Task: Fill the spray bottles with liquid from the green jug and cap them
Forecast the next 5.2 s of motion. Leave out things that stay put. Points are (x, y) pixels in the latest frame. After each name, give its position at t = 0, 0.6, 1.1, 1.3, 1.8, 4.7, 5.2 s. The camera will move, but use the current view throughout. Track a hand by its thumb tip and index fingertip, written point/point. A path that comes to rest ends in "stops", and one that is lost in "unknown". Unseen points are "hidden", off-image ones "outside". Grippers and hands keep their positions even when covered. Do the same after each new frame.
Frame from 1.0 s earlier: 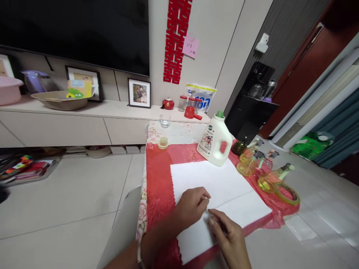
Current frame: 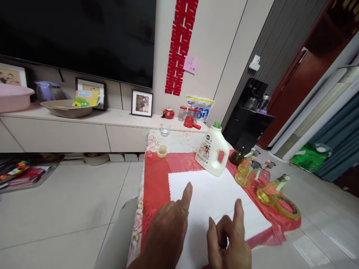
pale green detergent jug: (213, 152) (213, 152) (213, 152) (213, 152) (212, 149) (207, 167) (207, 167)
left hand: (178, 208)/(187, 186) (178, 207)/(186, 184) (190, 210)/(200, 187) (187, 212)/(196, 197) (180, 196)/(184, 190) unknown
right hand: (212, 217)/(234, 197) (215, 216)/(238, 197) (209, 206)/(222, 184) (212, 197)/(217, 181) (222, 149)/(224, 149) unknown

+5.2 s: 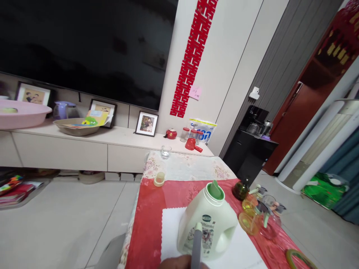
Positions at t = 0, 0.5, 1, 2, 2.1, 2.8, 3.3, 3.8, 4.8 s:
ribbed yellow spray bottle: hidden hidden (255, 248) (237, 189) (235, 188) (239, 175) (246, 202) outside outside
grey and green spray head: hidden (175, 226) (145, 203) (156, 228) (156, 228) (158, 231) (153, 219) (148, 209) (173, 233)

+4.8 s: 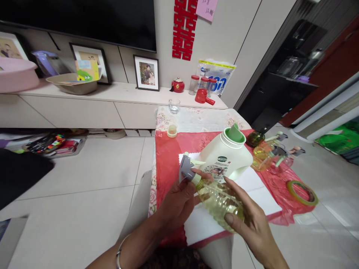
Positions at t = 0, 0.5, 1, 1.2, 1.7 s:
ribbed yellow spray bottle: (220, 203) (220, 202) (212, 193) (211, 199) (211, 197)
grey and green spray head: (188, 170) (187, 169) (179, 164) (177, 163) (179, 165)
left hand: (197, 181)/(202, 175) (195, 177)/(198, 173) (188, 173)/(191, 170) (185, 171)/(189, 169) (186, 172)/(187, 170)
right hand: (226, 211)/(226, 180) (244, 197)/(237, 180) (225, 206)/(236, 182) (223, 212)/(230, 179) (222, 209)/(235, 182)

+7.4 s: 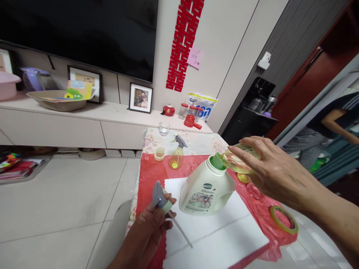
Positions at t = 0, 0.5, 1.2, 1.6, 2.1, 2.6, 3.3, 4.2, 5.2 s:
smooth yellow spray bottle: (240, 160) (238, 151) (257, 177) (230, 232) (212, 235) (210, 248) (212, 241) (200, 231) hidden
grey and green spray head: (160, 198) (162, 199) (158, 192) (160, 191) (179, 207) (179, 208) (176, 204) (168, 201) (208, 145)
left hand: (165, 205)/(169, 197) (167, 207)/(171, 197) (166, 195)/(165, 188) (165, 193)/(164, 188) (188, 213)/(189, 206) (187, 220)/(192, 210) (185, 215)/(188, 206) (178, 210)/(179, 202) (206, 150)/(205, 147)
right hand: (251, 162)/(231, 150) (246, 156)/(223, 149) (252, 189)/(251, 159) (233, 245)/(228, 211) (213, 250)/(213, 213) (213, 261)/(209, 216) (225, 238)/(219, 212) (207, 251)/(214, 214) (256, 243)/(244, 227)

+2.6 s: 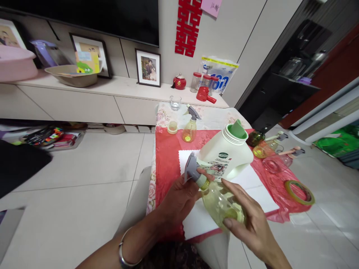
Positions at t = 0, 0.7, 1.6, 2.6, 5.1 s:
smooth yellow spray bottle: (222, 205) (223, 202) (213, 193) hidden (206, 135)
grey and green spray head: (194, 170) (191, 167) (183, 163) (220, 115) (212, 119)
pink spray bottle: (276, 164) (276, 164) (276, 164) (276, 164) (215, 218)
grey and pink spray head: (297, 152) (297, 152) (297, 152) (297, 152) (219, 185)
left hand: (201, 182)/(206, 175) (200, 178)/(202, 171) (192, 173)/(193, 168) (221, 122)/(221, 119) (239, 220)/(228, 192)
right hand: (225, 215)/(223, 181) (238, 200)/(232, 179) (219, 207)/(227, 180) (268, 208)/(256, 194) (223, 220)/(212, 191)

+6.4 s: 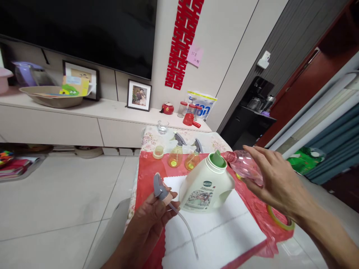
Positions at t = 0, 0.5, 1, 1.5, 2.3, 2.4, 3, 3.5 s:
pink spray bottle: (245, 166) (239, 155) (248, 145) (247, 139) (246, 227) (234, 234) (208, 237) (205, 246)
grey and pink spray head: (162, 190) (166, 194) (167, 194) (169, 194) (149, 182) (150, 183) (178, 200) (180, 202)
left hand: (167, 199)/(171, 191) (170, 201)/(173, 193) (173, 201)/(174, 194) (175, 201)/(175, 195) (155, 188)/(157, 181) (157, 189)/(158, 182) (187, 210)/(187, 204) (186, 216)/(192, 208)
right hand: (247, 173)/(245, 149) (252, 156)/(232, 144) (246, 151)/(227, 144) (247, 149)/(224, 143) (245, 234)/(242, 200) (236, 245)/(233, 210) (208, 250)/(210, 212) (207, 251)/(206, 215)

